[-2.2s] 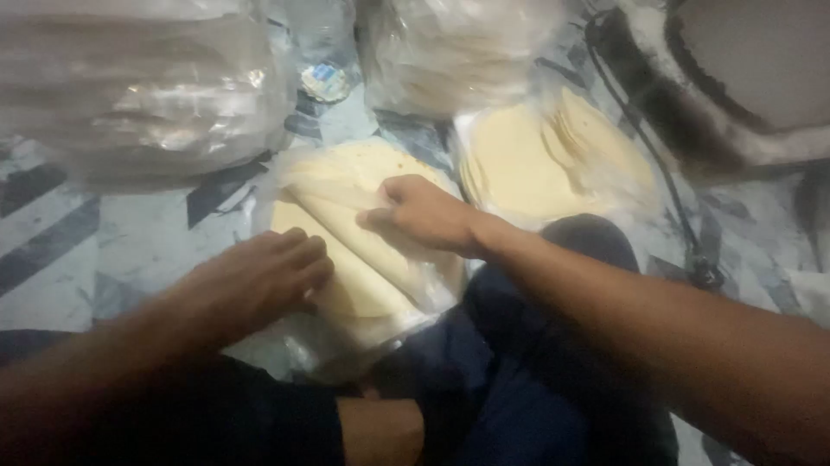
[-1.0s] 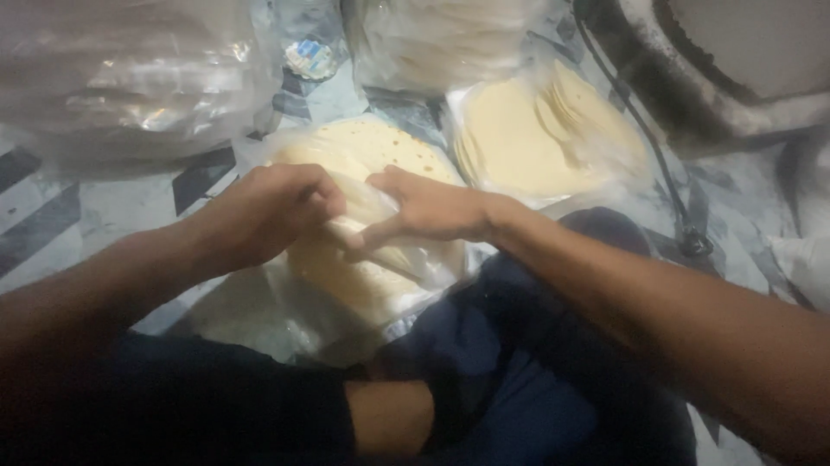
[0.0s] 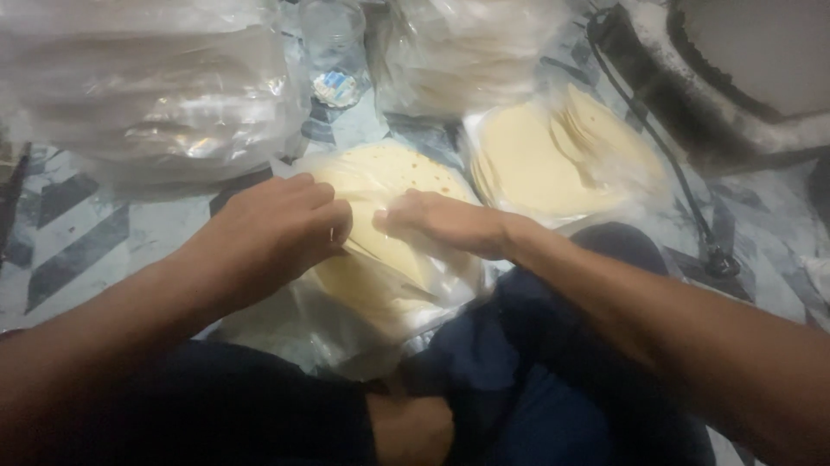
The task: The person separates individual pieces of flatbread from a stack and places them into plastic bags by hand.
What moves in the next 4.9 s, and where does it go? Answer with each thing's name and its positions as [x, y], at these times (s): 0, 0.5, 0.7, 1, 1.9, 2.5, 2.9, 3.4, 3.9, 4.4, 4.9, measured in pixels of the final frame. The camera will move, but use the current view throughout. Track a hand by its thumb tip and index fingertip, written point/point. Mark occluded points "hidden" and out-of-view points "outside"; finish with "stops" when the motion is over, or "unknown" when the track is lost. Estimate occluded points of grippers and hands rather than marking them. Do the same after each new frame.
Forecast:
left hand: [335, 248]/[331, 234] [337, 253]/[338, 250] [336, 249]/[342, 247] [327, 248]/[343, 240] [341, 291]/[347, 303] [348, 256]/[347, 265] [350, 278]/[343, 283] [344, 252]/[346, 272] [375, 248]/[357, 226] [366, 272]/[365, 275] [363, 249]/[361, 256]
right hand: [386, 217]/[381, 232] [383, 219]/[382, 231] [381, 221]/[382, 231] [365, 204]/[383, 240] [386, 231]/[385, 226] [388, 217]/[388, 230] [382, 219]/[387, 231] [379, 216]/[392, 233] [368, 246]/[382, 219] [379, 235]/[382, 231] [388, 217]/[388, 230]

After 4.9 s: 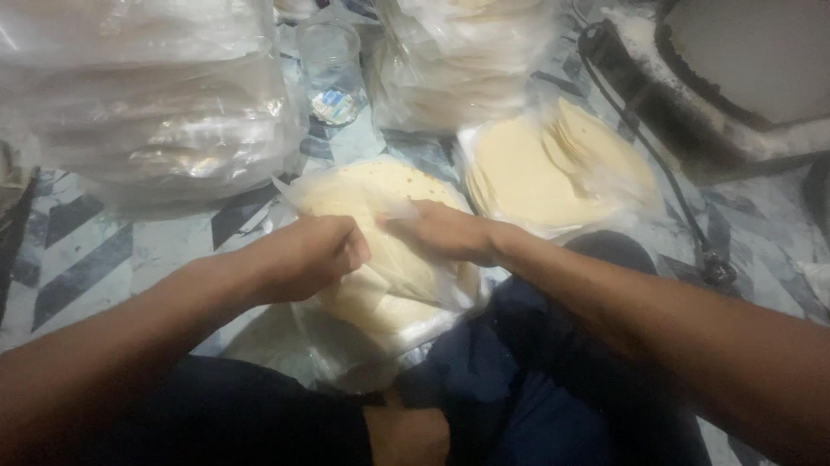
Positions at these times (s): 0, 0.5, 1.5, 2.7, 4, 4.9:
left hand: [358, 258]/[356, 265] [352, 292]/[347, 267] [355, 275]/[346, 290] [342, 296]/[326, 317] [352, 311]/[347, 325] [352, 263]/[351, 274]
right hand: [382, 226]/[383, 239] [364, 234]/[385, 254] [370, 238]/[384, 236] [387, 235]/[385, 234] [378, 228]/[376, 228] [378, 227]/[372, 227]

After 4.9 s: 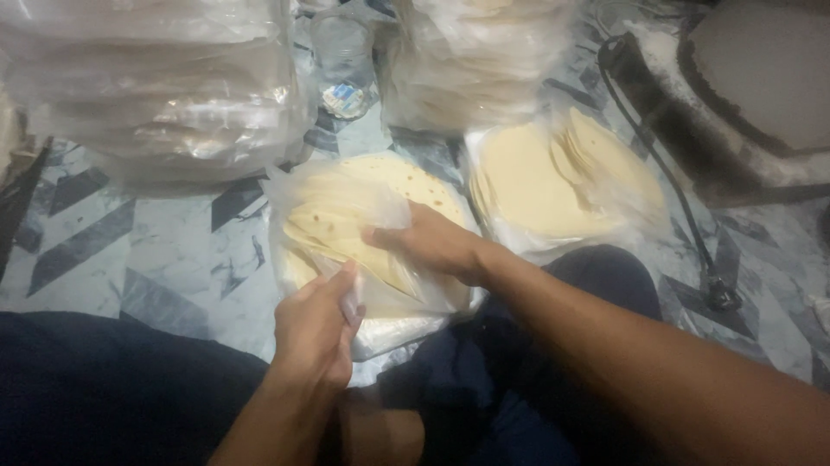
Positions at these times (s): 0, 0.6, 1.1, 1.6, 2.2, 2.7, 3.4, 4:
left hand: [344, 269]/[343, 279] [414, 281]/[401, 268] [323, 312]/[310, 322] [327, 301]/[328, 295] [393, 268]/[376, 261] [334, 321]/[317, 325] [370, 322]/[385, 303] [327, 309]/[326, 321]
right hand: [374, 235]/[368, 233] [334, 258]/[377, 243] [355, 246]/[370, 256] [356, 245]/[374, 255] [294, 259]/[358, 251] [353, 251]/[372, 264] [349, 272]/[385, 259] [348, 259]/[374, 257]

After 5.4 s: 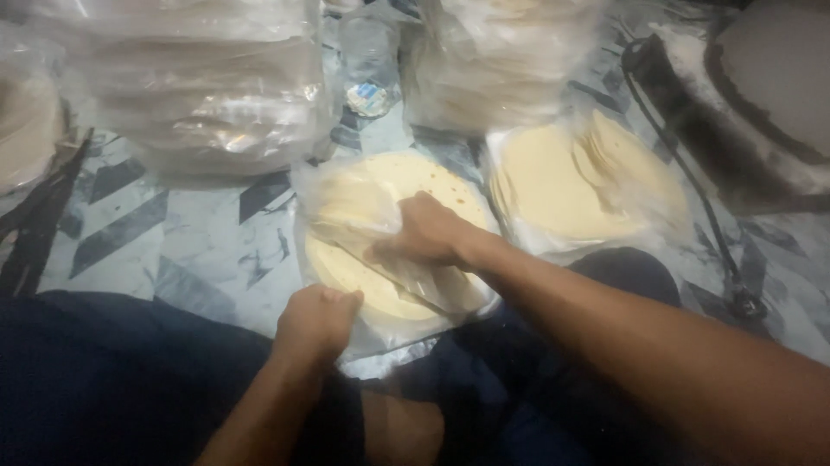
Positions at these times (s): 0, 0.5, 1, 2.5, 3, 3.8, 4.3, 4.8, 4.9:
left hand: [351, 297]/[344, 314] [359, 289]/[351, 303] [370, 301]/[311, 303] [398, 285]/[384, 287] [366, 301]/[316, 292] [381, 282]/[387, 291] [353, 306]/[324, 310] [343, 302]/[352, 312] [358, 306]/[360, 298]
right hand: [363, 248]/[403, 235] [362, 247]/[405, 250] [362, 265]/[403, 237] [363, 246]/[401, 246] [365, 246]/[407, 242] [324, 265]/[400, 244] [371, 261]/[403, 244] [363, 258]/[405, 239] [355, 258]/[402, 237]

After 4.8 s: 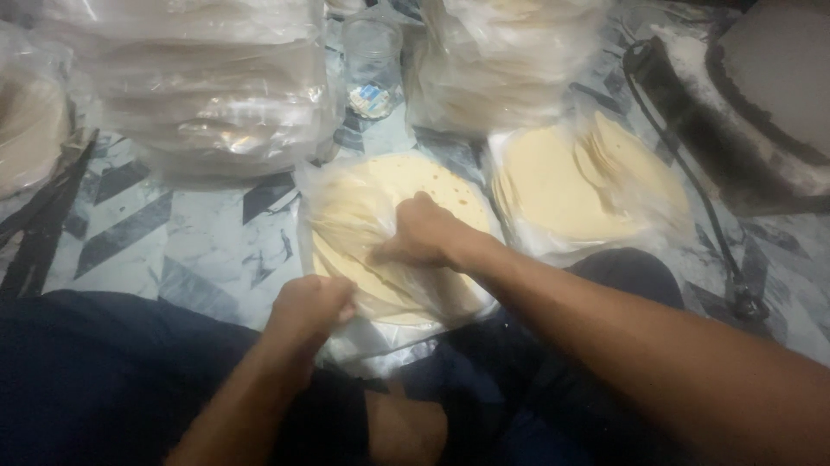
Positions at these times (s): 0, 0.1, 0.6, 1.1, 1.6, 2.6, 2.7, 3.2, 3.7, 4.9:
brown-spotted flatbread batch with plastic sheets: [398, 230] [397, 233] [397, 230] [405, 235] [399, 229] [569, 179] [563, 194] [551, 189] [560, 182] [587, 155]
pale flatbread stack with plastic sheets: hidden hidden hidden hidden hidden [416, 277] [416, 277] [416, 277] [416, 277] [391, 227]
left hand: [346, 301]/[355, 311] [360, 305]/[362, 297] [354, 253]/[361, 274] [378, 235]/[365, 264] [361, 211]/[356, 227] [527, 166]/[506, 181] [522, 191]/[509, 206] [509, 205]/[486, 217] [498, 194]/[488, 206] [343, 290]/[311, 294]
right hand: [365, 257]/[407, 237] [357, 257]/[404, 235] [360, 240]/[390, 236] [375, 319]/[360, 258] [434, 333]/[428, 370] [655, 189]/[649, 190] [621, 195]/[618, 205] [617, 176]/[613, 187] [618, 172]/[691, 159] [355, 301]/[380, 284]

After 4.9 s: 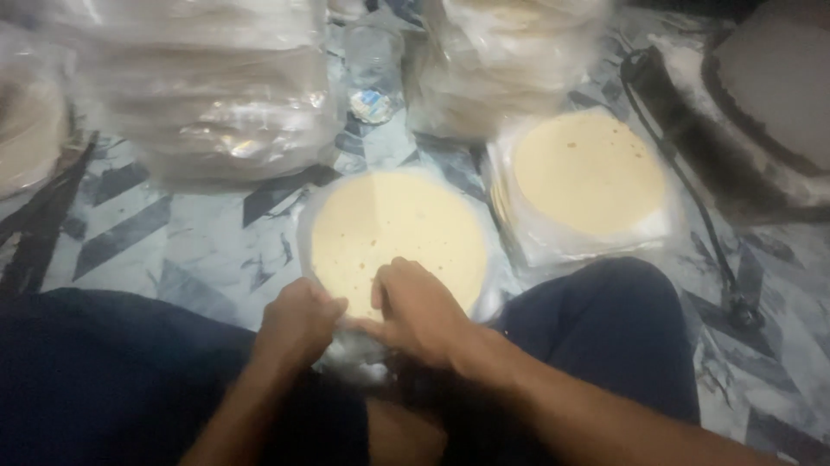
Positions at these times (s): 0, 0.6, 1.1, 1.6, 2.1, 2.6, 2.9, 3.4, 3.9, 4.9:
pale flatbread stack with plastic sheets: [397, 249] [402, 248] [413, 251] [420, 244] [421, 241] [428, 244] [426, 249] [424, 248] [428, 244] [417, 255]
left hand: [347, 309]/[314, 312] [359, 293]/[324, 300] [373, 310]/[344, 312] [385, 276]/[391, 286] [388, 311]/[341, 300] [397, 289]/[390, 301] [432, 307]/[432, 298] [369, 315]/[354, 335] [386, 284]/[387, 291] [376, 320]/[321, 310]
right hand: [359, 324]/[385, 306] [406, 256]/[414, 265] [440, 249]/[421, 246] [436, 239]/[413, 256] [430, 233]/[433, 235] [446, 248]/[423, 261] [396, 270]/[424, 273] [423, 236]/[425, 256] [444, 251]/[436, 220] [388, 256]/[413, 239]

